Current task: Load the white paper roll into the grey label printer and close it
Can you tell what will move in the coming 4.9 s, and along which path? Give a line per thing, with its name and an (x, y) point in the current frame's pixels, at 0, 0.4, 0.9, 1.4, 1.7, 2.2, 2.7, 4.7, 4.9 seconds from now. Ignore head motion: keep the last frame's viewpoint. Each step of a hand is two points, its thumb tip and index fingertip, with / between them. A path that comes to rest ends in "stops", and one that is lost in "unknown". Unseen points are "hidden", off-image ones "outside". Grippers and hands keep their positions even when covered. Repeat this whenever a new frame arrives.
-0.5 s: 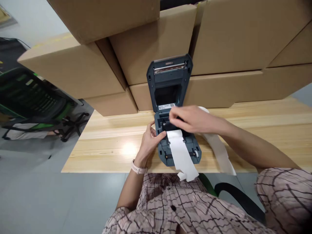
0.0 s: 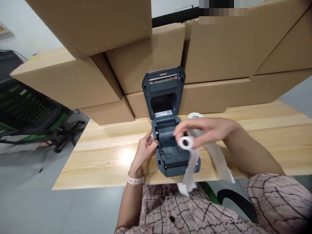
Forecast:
small white paper roll: (187, 142) (238, 133) (212, 136) stops
large white paper roll: (195, 118) (195, 118) (195, 118) (177, 128) (167, 134) (167, 136) (168, 136) stops
left hand: (159, 141)/(156, 129) (159, 140)/(156, 129) (160, 141)/(157, 130) (159, 142)/(157, 129) (159, 142)/(159, 130) (159, 142)/(157, 129) (160, 141)/(157, 128) (194, 176)/(179, 150) (193, 178)/(180, 152)
right hand: (193, 149)/(175, 139) (242, 140)/(237, 126) (211, 128)/(199, 111) unknown

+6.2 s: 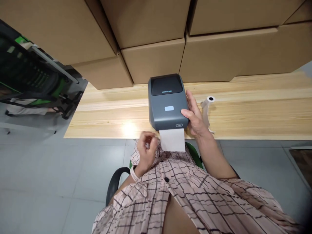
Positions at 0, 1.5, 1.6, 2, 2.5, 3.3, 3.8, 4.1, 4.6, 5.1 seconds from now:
grey label printer with hinged lid: (168, 103) (168, 104) (168, 103) (165, 73) (164, 70) stops
small white paper roll: (210, 101) (210, 101) (210, 101) (210, 101) (210, 101) (210, 101) (210, 101) (209, 100) (184, 97) (163, 103)
large white paper roll: (166, 99) (166, 99) (166, 99) (166, 99) (166, 99) (203, 80) (194, 89) stops
left hand: (156, 132)/(155, 132) (151, 126)/(146, 109) (148, 124)/(145, 106) (146, 88)/(143, 77) (155, 103)/(149, 89) (152, 104)/(153, 90) (152, 103)/(153, 89) unknown
right hand: (181, 108)/(187, 88) (193, 121)/(187, 102) (194, 121)/(187, 100) (182, 36)/outside (161, 61)/(162, 42) (204, 90)/(195, 46) (194, 95)/(192, 72) (210, 105)/(202, 97) (187, 103)/(172, 94) (161, 108)/(155, 102)

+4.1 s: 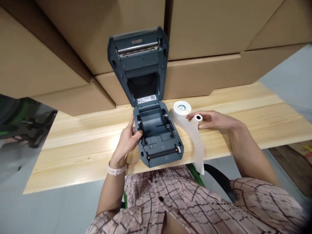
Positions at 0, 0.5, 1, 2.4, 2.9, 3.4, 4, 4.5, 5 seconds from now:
grey label printer with hinged lid: (150, 103) (150, 103) (150, 103) (150, 103) (150, 103) (150, 103) (151, 95) (157, 132) (157, 132)
small white paper roll: (197, 120) (174, 139) (151, 133) (153, 133) (156, 132) (160, 132) (155, 136) stops
right hand: (199, 126)/(189, 116) (181, 145)/(162, 133) (151, 139)/(143, 132) (170, 159)/(150, 153) (173, 159)/(151, 154) (175, 160)/(154, 156) (181, 8)/(152, 17) (170, 152)/(170, 126) (171, 149)/(176, 117)

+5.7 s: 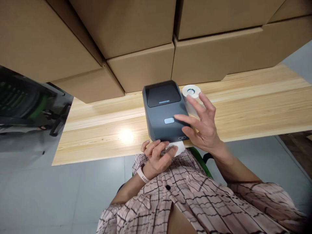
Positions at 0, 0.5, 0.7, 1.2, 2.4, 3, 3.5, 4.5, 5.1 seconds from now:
grey label printer with hinged lid: (166, 112) (167, 112) (167, 103) (159, 84) (156, 81) stops
small white paper roll: (164, 114) (164, 114) (164, 114) (164, 114) hidden (205, 108) stops
large white paper roll: (191, 93) (191, 93) (191, 93) (191, 93) (191, 93) (191, 93) (196, 83) (160, 104) (161, 105)
left hand: (173, 150)/(178, 151) (137, 134)/(137, 124) (140, 125)/(139, 118) (154, 109)/(145, 98) (151, 112)/(141, 97) (151, 112)/(141, 97) stops
right hand: (181, 130)/(173, 117) (188, 126)/(170, 111) (205, 120)/(189, 77) (158, 8)/outside unknown

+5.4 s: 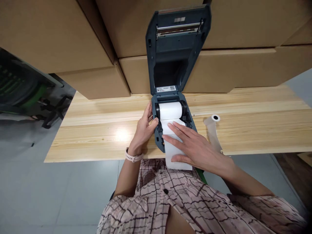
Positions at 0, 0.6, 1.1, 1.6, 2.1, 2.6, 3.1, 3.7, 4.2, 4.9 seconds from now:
grey label printer with hinged lid: (172, 85) (172, 85) (172, 85) (174, 104) (176, 120) (175, 118) (176, 118) (176, 118) (179, 121) (176, 120)
left hand: (159, 117)/(153, 98) (159, 117)/(154, 100) (186, 143)/(186, 127) (190, 171)/(200, 152) (173, 177)/(183, 183) (167, 137)/(150, 116) (170, 140)/(157, 118) (175, 163)/(170, 167) (170, 157)/(163, 171) (173, 154)/(150, 127)
right hand: (171, 159)/(162, 136) (171, 162)/(163, 143) (186, 170)/(174, 151) unknown

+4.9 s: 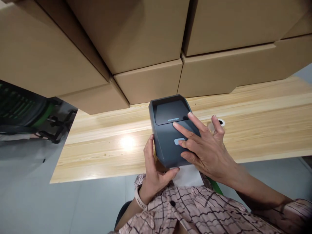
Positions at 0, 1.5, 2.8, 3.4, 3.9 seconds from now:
grey label printer with hinged lid: (175, 131) (169, 102) (169, 100) stops
large white paper roll: (170, 121) (170, 121) (213, 101) (196, 103) (196, 103)
left hand: (176, 169)/(149, 140) (153, 120)/(148, 111) (156, 131)/(151, 111) stops
right hand: (178, 153)/(174, 149) (178, 56)/(194, 11) (210, 115)/(191, 77) (195, 108)/(192, 87) (213, 131)/(204, 121)

